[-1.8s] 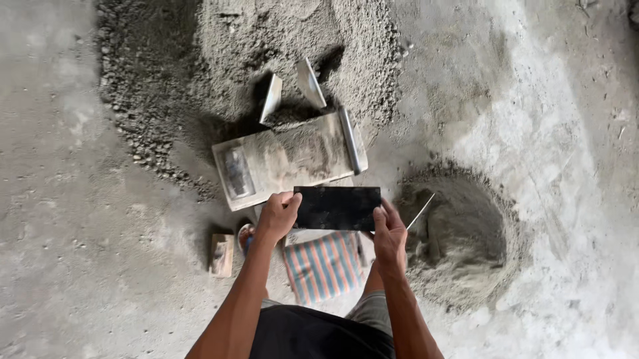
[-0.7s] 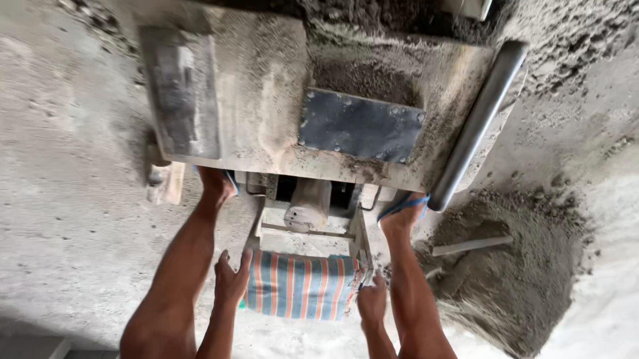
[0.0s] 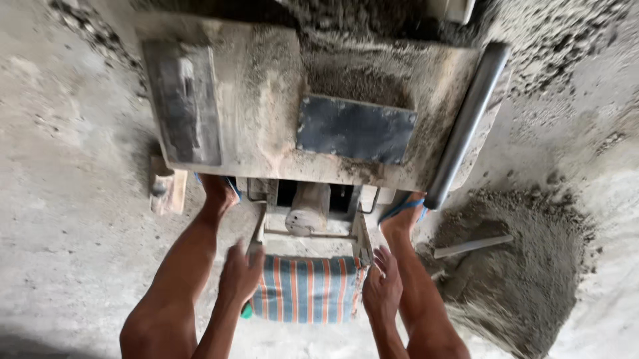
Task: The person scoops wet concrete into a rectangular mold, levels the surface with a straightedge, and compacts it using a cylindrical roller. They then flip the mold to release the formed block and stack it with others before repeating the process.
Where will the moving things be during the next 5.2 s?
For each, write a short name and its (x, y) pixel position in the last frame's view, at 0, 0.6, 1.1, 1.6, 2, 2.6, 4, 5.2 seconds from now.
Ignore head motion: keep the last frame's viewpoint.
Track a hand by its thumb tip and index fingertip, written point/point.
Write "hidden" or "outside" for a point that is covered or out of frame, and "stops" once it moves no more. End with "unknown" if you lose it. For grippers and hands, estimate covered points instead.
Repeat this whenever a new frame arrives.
rectangular metal mold with handles: (313, 199) (313, 199) (313, 199) (313, 199) (325, 222) (361, 127) hidden (356, 122)
flat metal trowel: (452, 10) (452, 10) (452, 10) (452, 10) (452, 10) (452, 10) hidden outside
left hand: (249, 247)/(236, 249) (315, 177)/(320, 181) (311, 241)/(322, 209) (269, 166)/(255, 170) (244, 205)/(244, 217) (243, 99)/(253, 110) outside outside
right hand: (374, 272)/(380, 252) (374, 167)/(361, 187) (379, 235)/(376, 228) (382, 194)/(393, 182) (404, 224)/(409, 240) (492, 129)/(464, 138) outside outside

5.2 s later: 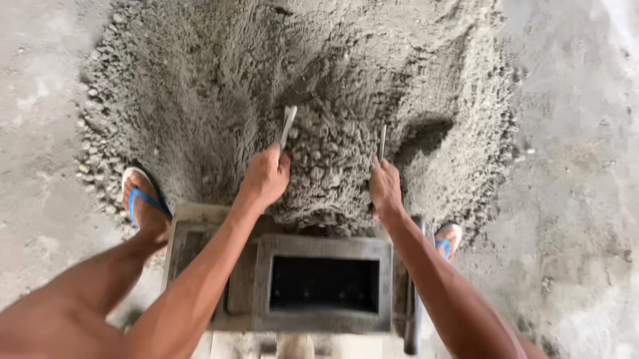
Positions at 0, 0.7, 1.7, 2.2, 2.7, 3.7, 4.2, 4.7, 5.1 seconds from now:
flat metal trowel: (287, 135) (312, 224) (271, 210) (258, 216) (273, 252) (330, 286) (285, 269) (334, 290) (214, 279)
flat metal trowel: (381, 155) (399, 206) (367, 202) (334, 205) (325, 260) (330, 309) (376, 261) (337, 339) (432, 324)
left hand: (283, 165)/(282, 160) (298, 240)/(295, 227) (277, 226)/(268, 216) (256, 225)/(247, 211) (272, 284)/(266, 251) (306, 297)/(336, 288) (286, 321)/(278, 290) (312, 312)/(332, 296) (213, 311)/(211, 295)
right hand: (373, 166)/(383, 169) (409, 243)/(395, 261) (372, 212)/(374, 205) (335, 205)/(342, 211) (349, 289)/(325, 283) (371, 331)/(360, 329) (400, 316)/(388, 288) (369, 357)/(357, 349) (437, 345)/(432, 344)

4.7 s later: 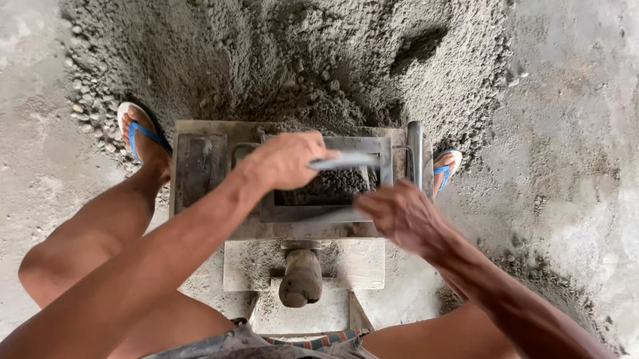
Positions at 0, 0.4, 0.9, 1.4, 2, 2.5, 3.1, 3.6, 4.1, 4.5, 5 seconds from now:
flat metal trowel: (334, 161) (219, 171) (317, 58) (305, 65) stops
flat metal trowel: (339, 218) (428, 212) (381, 63) (384, 71) stops
wooden tamper with handle: (151, 275) (151, 275) (151, 275) (151, 275) (151, 275) (133, 293) (243, 152) (341, 167) (334, 176) (326, 174) (319, 169)
cylindrical steel roller: (415, 165) (415, 165) (415, 165) (415, 165) (415, 165) (415, 165) (415, 165) (410, 184) (465, 169) (388, 200) (355, 219)
left hand: (315, 172)/(333, 164) (220, 191)/(217, 178) (312, 65)/(309, 51) (242, 158)/(242, 160) (83, 210)/(80, 191) (142, 285)/(129, 279) (272, 166)/(254, 133) (391, 194)/(370, 162) (375, 193)/(357, 168) (325, 209)/(321, 147) (297, 213)/(297, 154)
right hand: (370, 210)/(359, 212) (433, 219)/(429, 223) (385, 85)/(391, 78) (412, 183)/(405, 191) (71, 157)/(84, 160) (92, 265)/(96, 257) (397, 135)/(400, 124) (406, 184)/(420, 180) (465, 158)/(458, 166) (377, 188)/(372, 192) (346, 189)/(341, 213)

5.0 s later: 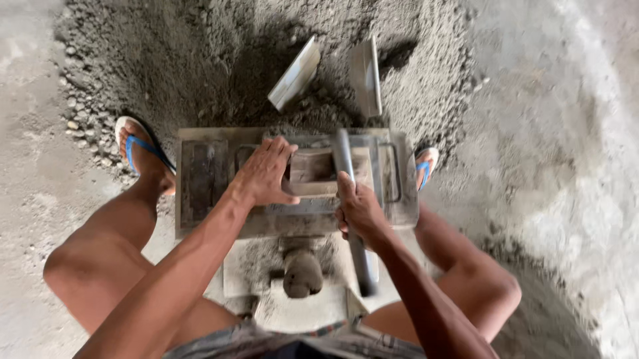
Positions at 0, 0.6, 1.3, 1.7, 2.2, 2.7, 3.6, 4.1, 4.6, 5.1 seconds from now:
wooden tamper with handle: (318, 172) (318, 177) (316, 179) (325, 171) (322, 179) (262, 150) (127, 319) (164, 283) stops
cylindrical steel roller: (354, 211) (372, 185) (366, 192) (401, 216) (386, 188) stops
left hand: (301, 212)/(298, 159) (301, 212)/(298, 159) (300, 212)/(297, 161) (343, 204)/(333, 162) (341, 198)/(331, 167) (277, 173)/(266, 139) (108, 283)/(84, 268) (337, 179)/(338, 154) (360, 193)/(344, 160) (604, 292)/(597, 271)
right hand: (345, 184)/(342, 207) (367, 177)/(355, 194) (359, 202)/(355, 200) (401, 190)/(390, 214) (408, 213)/(407, 213) (299, 163)/(282, 135) (19, 285)/outside (355, 171)/(365, 150) (376, 145)/(386, 123) (512, 322)/(513, 327)

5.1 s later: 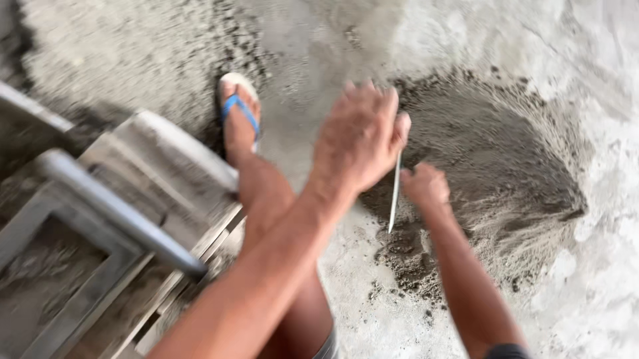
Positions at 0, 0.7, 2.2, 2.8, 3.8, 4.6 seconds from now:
thin steel finishing trowel: (395, 191) (368, 232) outside outside outside outside
left hand: (402, 134)/(384, 110) (411, 170)/(397, 169) outside outside outside outside
right hand: (407, 186)/(414, 186) (357, 229)/(356, 228) (15, 347)/(29, 315) outside (19, 270)/(4, 221) outside/(25, 284)

